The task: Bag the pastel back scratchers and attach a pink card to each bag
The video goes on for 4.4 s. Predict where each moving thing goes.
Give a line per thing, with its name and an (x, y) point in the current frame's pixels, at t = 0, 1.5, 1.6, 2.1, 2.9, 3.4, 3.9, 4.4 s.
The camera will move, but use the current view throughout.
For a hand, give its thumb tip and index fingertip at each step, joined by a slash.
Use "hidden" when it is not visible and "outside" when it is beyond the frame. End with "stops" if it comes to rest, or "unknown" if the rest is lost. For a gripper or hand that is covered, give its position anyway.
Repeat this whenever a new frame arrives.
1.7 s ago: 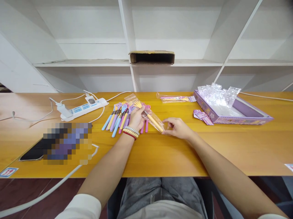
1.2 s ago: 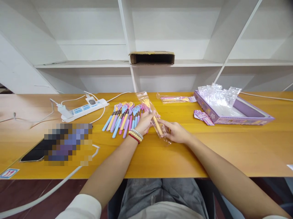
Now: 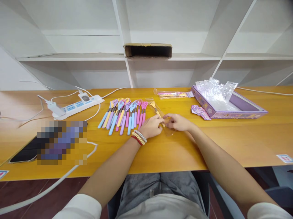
yellow back scratcher in clear bag: (158, 114) (159, 109) (159, 108) (159, 111) (160, 111) stops
left hand: (160, 127)/(165, 124) (163, 118)/(163, 116) (164, 120)/(164, 117) (165, 128)/(164, 126) (163, 123)/(162, 123) (163, 119)/(159, 117) (163, 124)/(162, 124) (163, 122)/(163, 122)
right hand: (168, 126)/(164, 121) (168, 116)/(167, 115) (168, 116)/(166, 117) (169, 126)/(167, 128) (165, 122)/(168, 126) (168, 121)/(169, 124) (167, 121)/(168, 124) (166, 119)/(168, 120)

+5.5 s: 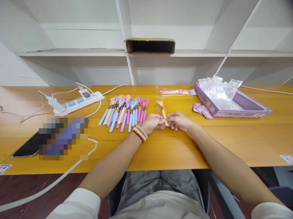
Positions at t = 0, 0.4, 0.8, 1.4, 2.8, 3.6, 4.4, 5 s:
yellow back scratcher in clear bag: (163, 111) (163, 109) (167, 101) (171, 99) (171, 100) (169, 102) (160, 118) (164, 130)
left hand: (166, 121)/(165, 120) (166, 120)/(165, 119) (166, 118)/(166, 116) (165, 120)/(166, 117) (166, 125)/(166, 121) (165, 126)/(166, 122) (163, 112)/(160, 110) (168, 118)/(164, 122)
right hand: (166, 121)/(166, 122) (167, 121)/(167, 120) (167, 119)/(167, 117) (168, 123)/(167, 120) (165, 126)/(165, 124) (166, 128)/(166, 125) (166, 135)/(166, 134) (165, 124)/(166, 123)

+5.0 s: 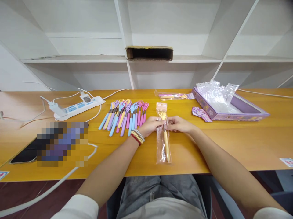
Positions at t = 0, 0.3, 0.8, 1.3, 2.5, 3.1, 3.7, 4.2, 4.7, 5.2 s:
yellow back scratcher in clear bag: (163, 134) (165, 136) (167, 141) (168, 141) (168, 149) stops
pink label card: hidden hidden hidden (196, 109) (183, 107) (167, 115) stops
left hand: (168, 122)/(164, 126) (170, 126)/(164, 127) (168, 129)/(164, 123) (167, 126)/(167, 119) (168, 130)/(163, 116) (169, 131)/(166, 113) (169, 131)/(164, 111) (169, 130)/(163, 110) (168, 130)/(164, 109) (168, 129)/(164, 107)
right hand: (165, 128)/(165, 127) (166, 120)/(169, 122) (168, 121)/(172, 123) (196, 112)/(199, 110) (185, 107)/(183, 105) (170, 114)/(171, 114) stops

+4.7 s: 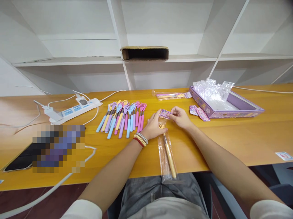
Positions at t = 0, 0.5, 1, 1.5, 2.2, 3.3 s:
pink label card: (165, 114) (165, 112) (165, 116) (165, 118) (162, 117) (160, 121)
left hand: (166, 129)/(161, 109) (166, 129)/(161, 107) (167, 127)/(161, 108) (163, 119)/(164, 117) (161, 117)/(161, 117) (160, 118)/(162, 118)
right hand: (167, 115)/(172, 114) (166, 114)/(171, 113) (166, 118)/(170, 113) (165, 120)/(168, 116) (163, 119)/(165, 120) (163, 120)/(165, 120)

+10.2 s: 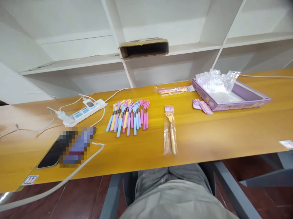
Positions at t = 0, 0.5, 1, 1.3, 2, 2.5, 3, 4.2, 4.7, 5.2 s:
yellow back scratcher in clear bag: (171, 130) (171, 130) (171, 130) (171, 133) (173, 122) (170, 116) (168, 113) (172, 99) (172, 113) (172, 121)
pink label card: (169, 109) (169, 109) (169, 109) (169, 110) (172, 103) (171, 100) (168, 98) (179, 73) (174, 91) (167, 103)

